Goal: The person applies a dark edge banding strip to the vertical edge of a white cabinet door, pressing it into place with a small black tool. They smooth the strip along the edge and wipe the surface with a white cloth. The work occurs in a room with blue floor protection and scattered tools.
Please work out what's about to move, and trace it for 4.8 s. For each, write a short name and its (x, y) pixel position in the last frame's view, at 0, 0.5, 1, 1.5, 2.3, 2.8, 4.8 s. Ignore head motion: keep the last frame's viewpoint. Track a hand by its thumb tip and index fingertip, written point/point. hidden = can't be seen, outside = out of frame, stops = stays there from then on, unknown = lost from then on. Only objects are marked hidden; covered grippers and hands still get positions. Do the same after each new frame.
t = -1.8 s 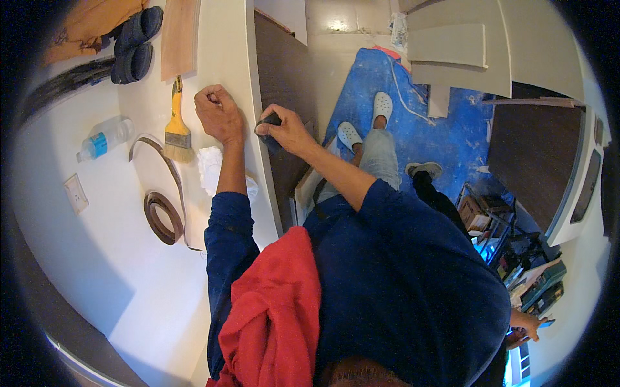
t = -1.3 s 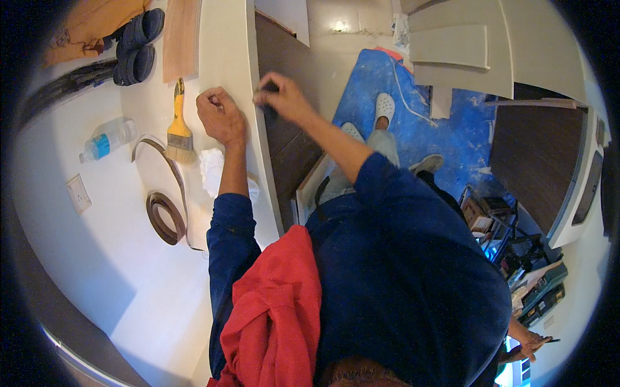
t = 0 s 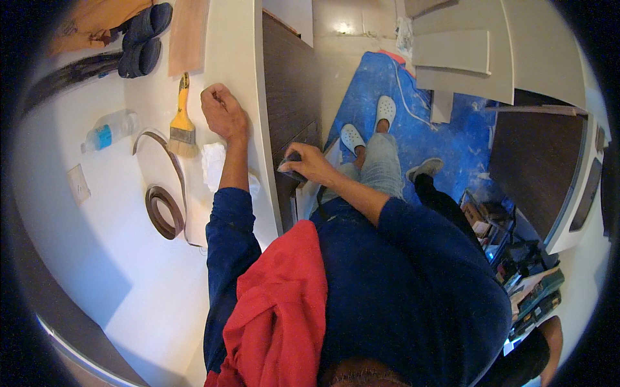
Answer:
small black sandpaper piece: (292, 164) (324, 146) (327, 137) (316, 140) (294, 141) (272, 117) (266, 111)
left hand: (223, 84)/(219, 88) (252, 81)/(236, 75) (257, 123)/(241, 116) (255, 105)/(241, 99) (254, 99)/(242, 103) (221, 87)/(219, 94) (224, 90)/(224, 100)
right hand: (281, 162)/(286, 154) (321, 135)/(318, 130) (326, 123)/(320, 119) (313, 129)/(308, 122) (291, 131)/(290, 128) (276, 117)/(279, 110) (275, 139)/(261, 114)

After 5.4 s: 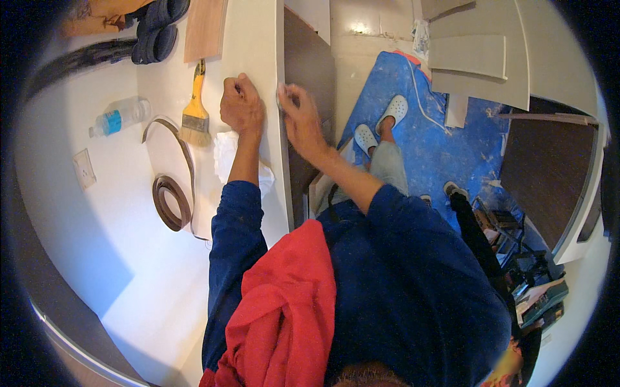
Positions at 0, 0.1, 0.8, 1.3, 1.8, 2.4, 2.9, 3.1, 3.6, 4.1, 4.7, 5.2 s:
small black sandpaper piece: (286, 98) (286, 94) (285, 90) (290, 125) (289, 113) (288, 118) (290, 110) (289, 108) (288, 120) (287, 93) (287, 92) (285, 70)
right hand: (292, 122)/(280, 94) (293, 123)/(279, 96) (295, 121)/(280, 95) (297, 132)/(280, 106) (297, 132)/(281, 107) (295, 134)/(277, 109) (296, 128)/(283, 104) (298, 129)/(284, 105) (295, 128)/(277, 105) (301, 121)/(286, 93) (296, 110)/(279, 83) (296, 100)/(284, 71)

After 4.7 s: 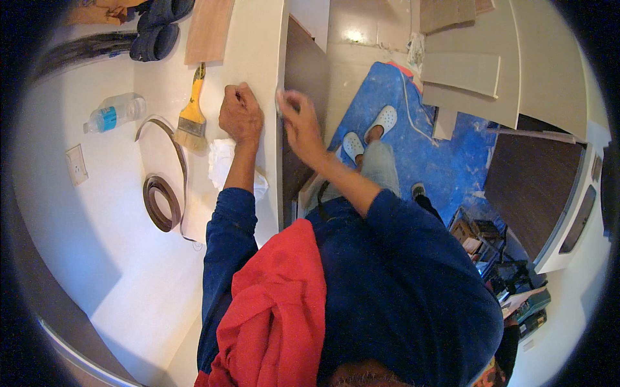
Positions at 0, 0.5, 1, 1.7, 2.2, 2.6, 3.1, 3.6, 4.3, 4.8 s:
small black sandpaper piece: (284, 103) (284, 81) (285, 112) (285, 89) (284, 90) (277, 89) stops
right hand: (291, 120)/(277, 94) (293, 111)/(283, 82) (289, 118)/(275, 92) (291, 112)/(281, 84) (289, 109)/(280, 82) (280, 110)/(279, 84) (283, 110)/(280, 87) (284, 108)/(280, 83) (284, 111)/(283, 88) (280, 115)/(279, 95)

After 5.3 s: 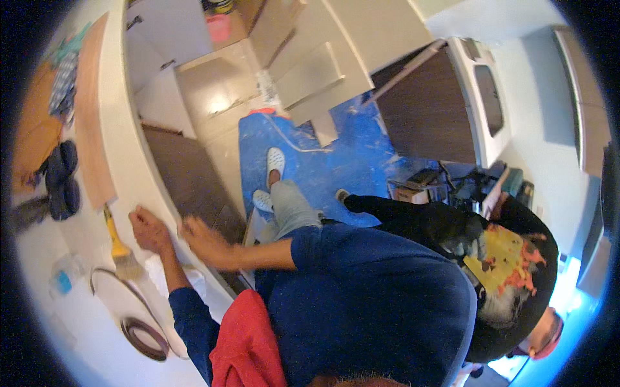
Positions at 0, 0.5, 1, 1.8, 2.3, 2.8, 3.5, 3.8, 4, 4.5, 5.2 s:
small black sandpaper piece: (184, 229) (187, 235) (185, 225) (226, 271) (253, 200) (264, 188) (194, 207) (193, 232) (176, 206) (183, 214) (168, 196)
left hand: (139, 207)/(142, 214) (140, 204)/(142, 213) (144, 202)/(148, 210) (144, 203)/(146, 211) (188, 236)/(170, 234) (153, 171)/(138, 179) (154, 214)/(151, 215) (142, 199)/(142, 210) stops
right hand: (185, 234)/(182, 226) (190, 236)/(181, 225) (184, 233)/(178, 219) (230, 272)/(223, 266) (251, 193)/(252, 192) (262, 180)/(264, 180) (197, 212)/(187, 201) (199, 236)/(177, 221) (194, 227)/(174, 213) (195, 225)/(173, 215) (187, 214)/(166, 201)

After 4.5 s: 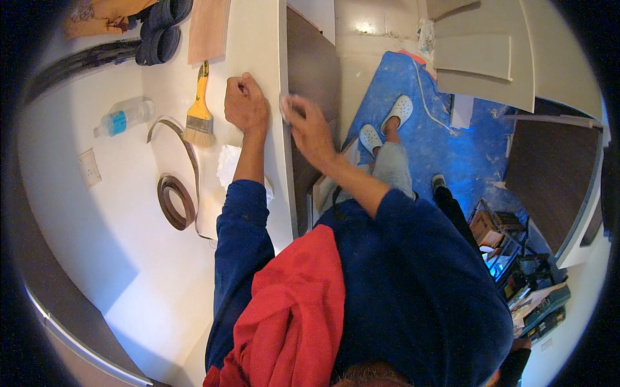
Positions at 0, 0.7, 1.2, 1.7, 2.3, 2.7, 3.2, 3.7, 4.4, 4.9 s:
small black sandpaper piece: (290, 108) (283, 83) (286, 81) (287, 86) (292, 127) (292, 129) (294, 157) (292, 155) (288, 86) (287, 93)
right hand: (296, 125)/(279, 103) (294, 110)/(278, 86) (297, 114)/(282, 90) (298, 110)/(284, 86) (297, 132)/(278, 108) (295, 138)/(281, 116) (297, 155)/(280, 135) (296, 166)/(282, 148) (293, 104)/(280, 84) (293, 106)/(278, 84)

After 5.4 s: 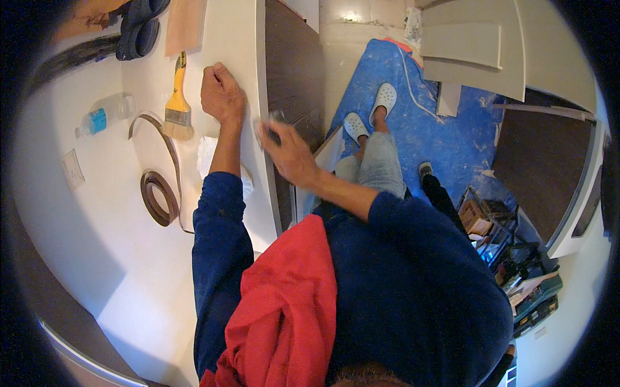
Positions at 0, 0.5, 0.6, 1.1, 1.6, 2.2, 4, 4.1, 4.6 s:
small black sandpaper piece: (270, 131) (270, 132) (281, 182) (370, 100) (442, 83) (462, 46) outside outside outside
left hand: (220, 64)/(223, 75) (218, 62)/(222, 73) (224, 59)/(225, 71) (265, 82)/(246, 84) (273, 159)/(259, 155) (264, 46)/(248, 58) (280, 191)/(264, 186) (278, 181)/(263, 180) (268, 92)/(249, 98)
right hand: (271, 139)/(255, 122) (269, 143)/(258, 124) (275, 184)/(269, 169) (376, 98)/(372, 90) (449, 78)/(446, 77) (466, 39)/(462, 38) outside outside outside

